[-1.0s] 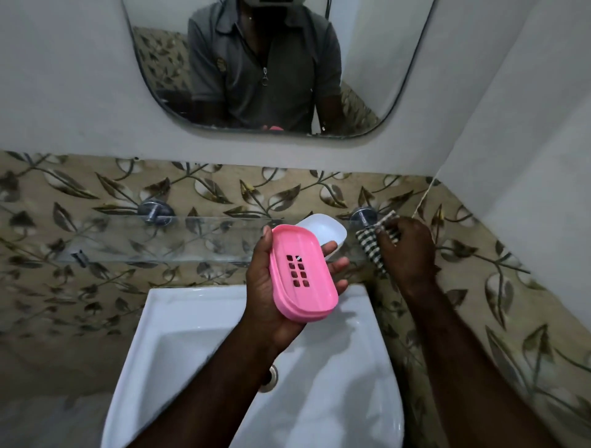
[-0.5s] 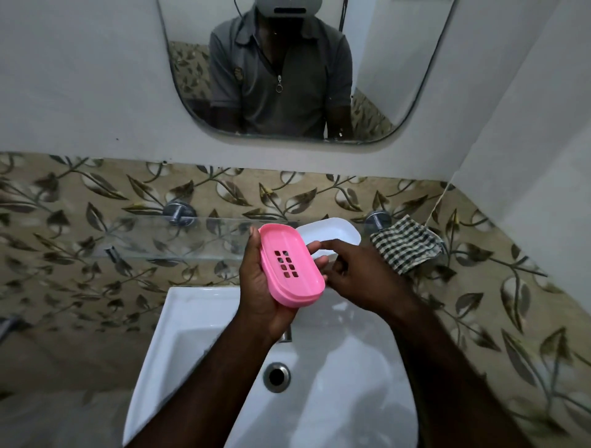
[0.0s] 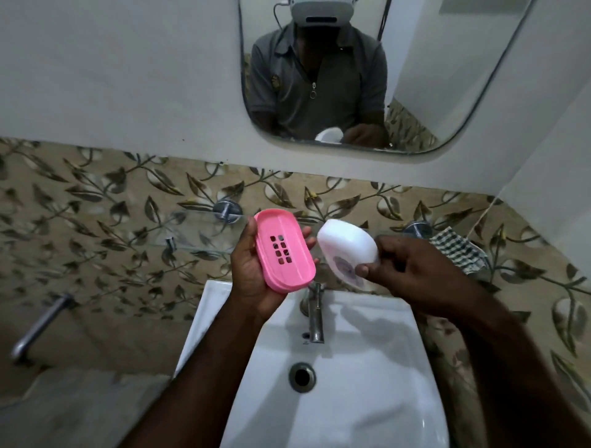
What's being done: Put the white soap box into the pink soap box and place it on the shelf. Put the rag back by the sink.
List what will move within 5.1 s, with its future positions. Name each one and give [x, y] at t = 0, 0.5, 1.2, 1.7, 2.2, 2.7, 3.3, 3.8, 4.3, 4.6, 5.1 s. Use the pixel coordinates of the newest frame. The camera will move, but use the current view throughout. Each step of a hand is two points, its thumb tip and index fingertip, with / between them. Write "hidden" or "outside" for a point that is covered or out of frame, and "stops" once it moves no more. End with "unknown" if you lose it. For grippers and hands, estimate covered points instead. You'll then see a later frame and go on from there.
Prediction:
pink soap box base: [284, 250] [292, 285] [276, 275] [244, 263] [227, 245] [232, 248] [237, 251] stops
white soap box lid with floral print: [348, 253] [310, 261] [290, 271] [262, 243] [239, 217] [238, 224] stops
black and white checkered rag: [458, 251] [458, 251] [458, 251] [458, 251] [458, 251] [458, 251] [437, 255] [449, 282] [394, 354] [397, 334] [391, 316]
left hand: [257, 219]/[298, 220] [290, 238]/[319, 245] [259, 230]/[310, 247] [230, 216]/[270, 227] [238, 257]/[234, 234] [223, 253]/[208, 233] [408, 271]/[411, 266] [447, 300]/[417, 263] [388, 340]/[382, 334] [379, 332]/[377, 314] [377, 348]/[382, 317]
right hand: [354, 267]/[368, 271] [320, 250]/[326, 230] [276, 280]/[302, 235] [240, 276]/[274, 221] [212, 227]/[250, 213] [208, 243]/[246, 216] [406, 279]/[431, 236] [483, 263]/[465, 258] [418, 350]/[417, 329] [422, 336]/[412, 314] [385, 330]/[391, 312]

